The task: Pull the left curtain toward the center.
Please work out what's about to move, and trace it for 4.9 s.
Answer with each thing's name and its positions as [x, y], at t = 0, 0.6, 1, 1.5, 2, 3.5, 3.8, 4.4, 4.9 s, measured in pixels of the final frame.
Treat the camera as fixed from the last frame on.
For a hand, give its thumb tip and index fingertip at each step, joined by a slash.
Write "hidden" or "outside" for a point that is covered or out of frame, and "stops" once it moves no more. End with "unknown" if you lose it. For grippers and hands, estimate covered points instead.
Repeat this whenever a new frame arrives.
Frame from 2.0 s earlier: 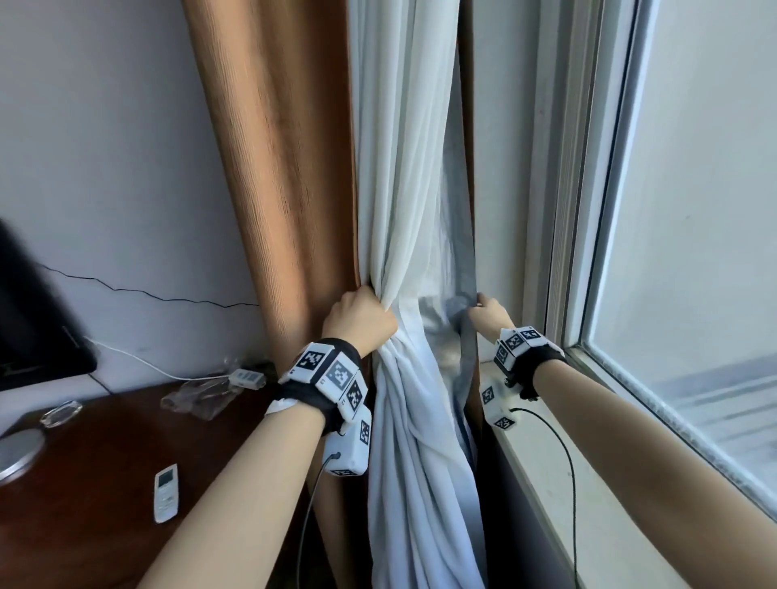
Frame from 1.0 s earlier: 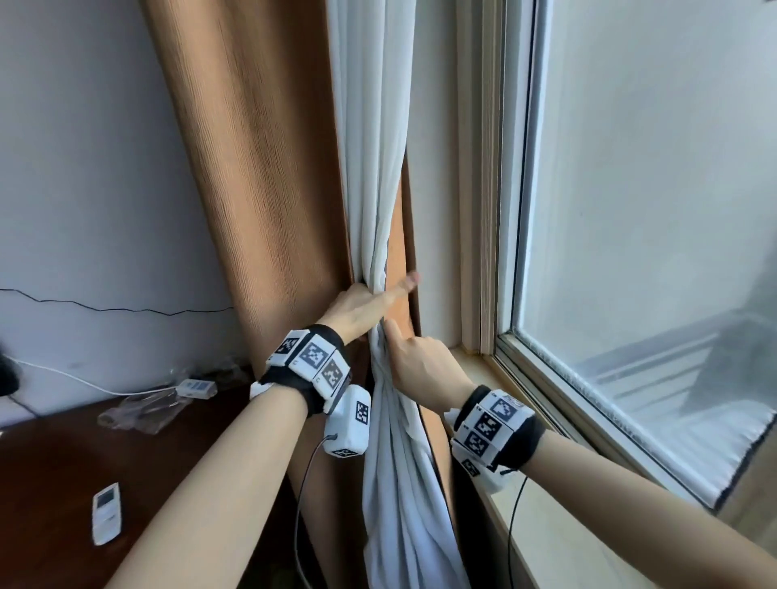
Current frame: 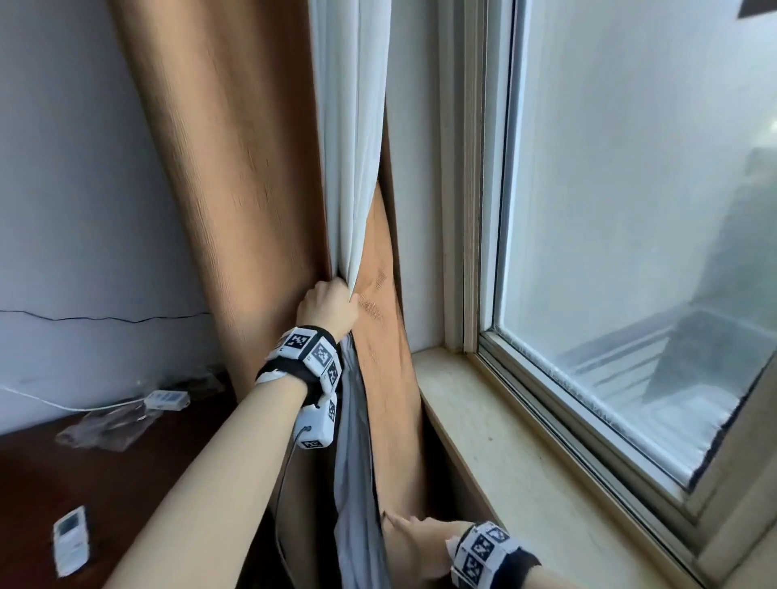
brown curtain: [267, 243] [296, 237] [318, 245] [310, 255] [314, 262] [308, 253] [319, 249] [330, 255] [350, 251]
white sheer curtain: [347, 249] [376, 217] [407, 210] [397, 219] [400, 219] [391, 220] [416, 217] [416, 218] [425, 215]
brown fabric tieback: [388, 389] [407, 406] [392, 419] [392, 440] [449, 509] [394, 458] stops
left hand: [355, 292]/[337, 294] [383, 300]/[365, 312] [389, 367]/[386, 325] [393, 445]/[387, 444] [437, 494]/[448, 495] [405, 376]/[403, 369] [374, 362]/[361, 350] [288, 323]/[276, 340] [409, 323]/[409, 316]
right hand: [410, 548]/[391, 513] [348, 263]/[364, 261] [401, 264]/[403, 264] [394, 266]/[397, 265] [400, 265]/[403, 266] [355, 293]/[400, 287] [408, 284]/[410, 277] [405, 281]/[407, 268] [413, 291]/[415, 273]

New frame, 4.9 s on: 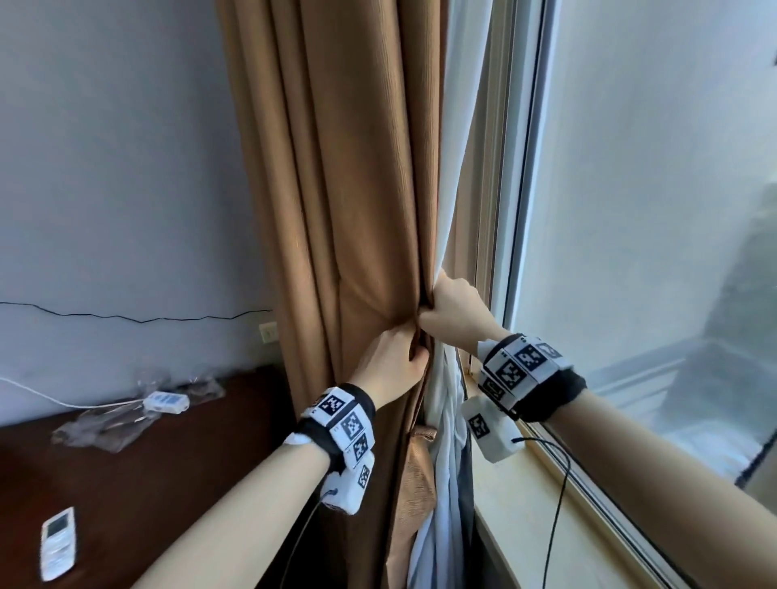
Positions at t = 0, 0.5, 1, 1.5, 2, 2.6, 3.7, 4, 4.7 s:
brown curtain: [364, 267] [359, 271] [368, 266] [332, 287] [345, 288] [363, 276] [366, 290] [372, 286] [366, 292]
white sheer curtain: [443, 237] [443, 240] [452, 237] [455, 239] [441, 238] [448, 240] [450, 228] [461, 216] [459, 213]
left hand: [420, 344]/[420, 336] [398, 329]/[391, 355] [350, 325]/[341, 327] [210, 345]/[206, 351] [280, 368]/[268, 374] [416, 375]/[414, 344] [333, 329]/[320, 348] [434, 364]/[428, 363] [417, 368]/[414, 338]

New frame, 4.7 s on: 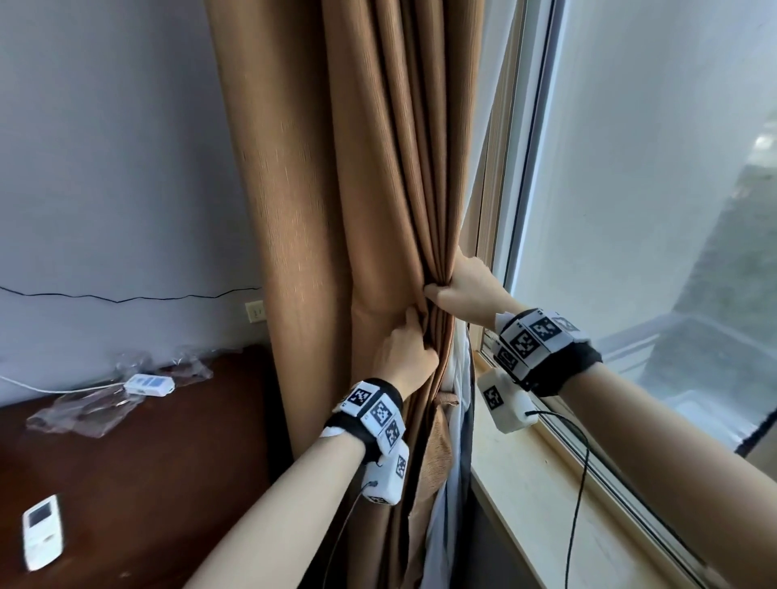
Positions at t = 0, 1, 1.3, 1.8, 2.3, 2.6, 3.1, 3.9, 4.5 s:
brown curtain: [370, 267] [384, 263] [380, 269] [364, 288] [361, 269] [376, 277] [365, 282] [357, 281] [363, 296]
white sheer curtain: [472, 182] [454, 361] [452, 366] [441, 372] [443, 368] [446, 367] [438, 370] [427, 374] [429, 378]
left hand: [424, 345]/[419, 315] [330, 296]/[316, 314] [417, 338]/[419, 329] [413, 364]/[423, 336] [301, 268]/[251, 264] [326, 296]/[309, 307] [406, 350]/[409, 337] [303, 308]/[259, 280] [378, 351]/[373, 314]
right hand: [429, 290]/[438, 268] [440, 288]/[441, 268] [433, 291]/[439, 267] [389, 295]/[425, 260] [422, 300]/[422, 276] [428, 297]/[431, 273] [404, 296]/[425, 271] [400, 300]/[416, 289] [403, 301]/[418, 273]

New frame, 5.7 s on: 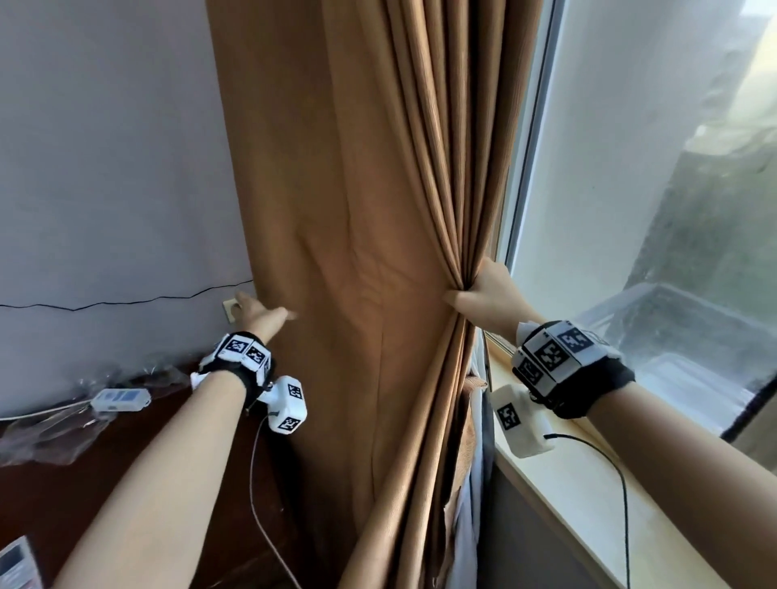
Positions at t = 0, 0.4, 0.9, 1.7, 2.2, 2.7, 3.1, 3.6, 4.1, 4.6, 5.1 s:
brown curtain: [388, 267] [397, 261] [403, 241] [404, 258] [397, 264] [417, 261] [416, 245] [414, 256] [426, 261] [410, 270] [424, 264]
white sheer curtain: [477, 358] [466, 481] [457, 473] [472, 501] [473, 487] [467, 515] [488, 514] [478, 507] [468, 472] [487, 280] [507, 66]
left hand: [294, 317]/[237, 294] [312, 304]/[290, 292] [406, 337]/[392, 334] [423, 327]/[437, 329] [292, 290]/[257, 265] [410, 311]/[389, 321] [454, 333]/[454, 310] [334, 302]/[336, 281] [344, 285]/[341, 289] [386, 329]/[378, 342] [485, 321]/[454, 309]
right hand: [452, 297]/[455, 288] [461, 296]/[469, 288] [452, 291]/[452, 262] [459, 286]/[461, 266] [462, 290]/[470, 278] [460, 290]/[459, 267] [450, 283]/[454, 261] [451, 295]/[459, 282] [459, 287]/[465, 277] [450, 287]/[455, 256] [441, 286]/[443, 270]

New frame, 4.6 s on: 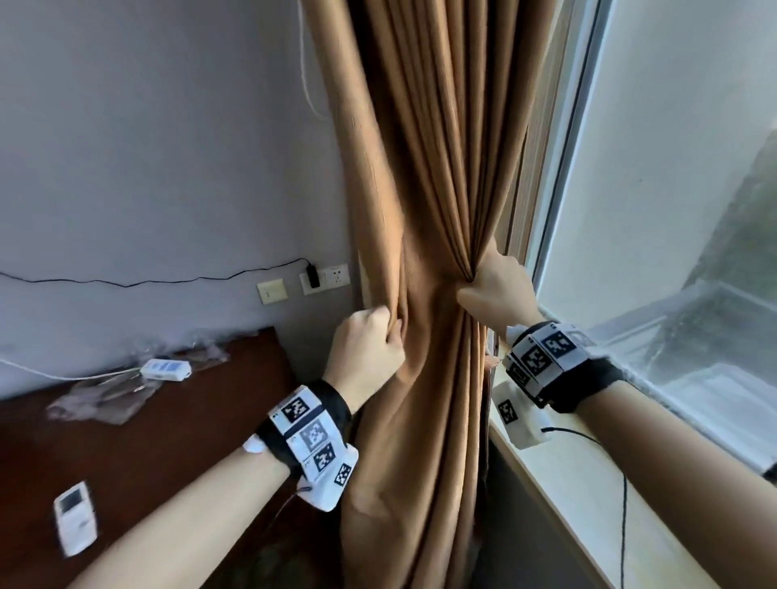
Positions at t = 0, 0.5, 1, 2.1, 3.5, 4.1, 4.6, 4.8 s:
brown curtain: [425, 267] [438, 262] [445, 264] [427, 261] [414, 248] stops
white sheer curtain: [501, 283] [537, 46] [513, 96] [495, 111] [474, 233] [487, 237] stops
brown fabric tieback: [490, 364] [490, 364] [505, 436] [419, 389] [410, 347] [409, 354] [418, 346] [416, 344]
left hand: [397, 327]/[387, 340] [500, 326]/[470, 309] [478, 307]/[448, 301] [441, 307]/[428, 319] [446, 317]/[426, 297] [410, 327]/[405, 340] [393, 347]/[395, 329] [388, 335]/[387, 322]
right hand: [467, 286]/[475, 253] [453, 286]/[459, 268] [485, 292]/[453, 297] [427, 393]/[409, 391] [415, 305]/[430, 282] [426, 319]/[444, 280] [423, 310]/[442, 283] [427, 311]/[444, 284]

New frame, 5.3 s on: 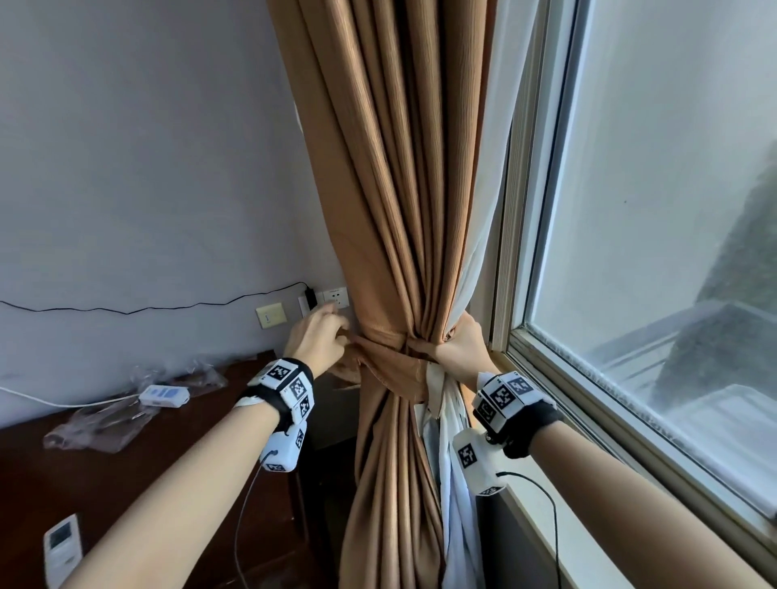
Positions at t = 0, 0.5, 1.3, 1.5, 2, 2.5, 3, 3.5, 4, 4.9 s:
brown curtain: [401, 267] [409, 269] [411, 268] [416, 269] [410, 278] [411, 272] [411, 278] [411, 273] [411, 277] [420, 279]
white sheer curtain: [472, 261] [479, 262] [481, 262] [484, 263] [471, 273] [476, 278] [475, 285] [477, 281] [475, 285] [488, 279]
brown fabric tieback: [395, 368] [405, 368] [415, 378] [416, 373] [408, 372] [406, 370] [408, 369] [409, 369] [408, 366] [418, 370]
left hand: [346, 341]/[349, 338] [373, 321]/[374, 316] [399, 374]/[407, 344] [431, 359]/[427, 331] [416, 349]/[406, 318] [418, 347]/[404, 317] [421, 343]/[401, 319] [422, 346]/[396, 316] [419, 341]/[391, 316] [436, 342]/[403, 326]
right hand: [409, 342]/[423, 317] [414, 343]/[427, 313] [414, 345]/[426, 313] [415, 346]/[416, 309] [408, 350]/[414, 316] [466, 412]/[447, 389] [481, 423]/[469, 410] [455, 409]/[452, 395] [479, 398]/[468, 375] [434, 376]/[458, 388]

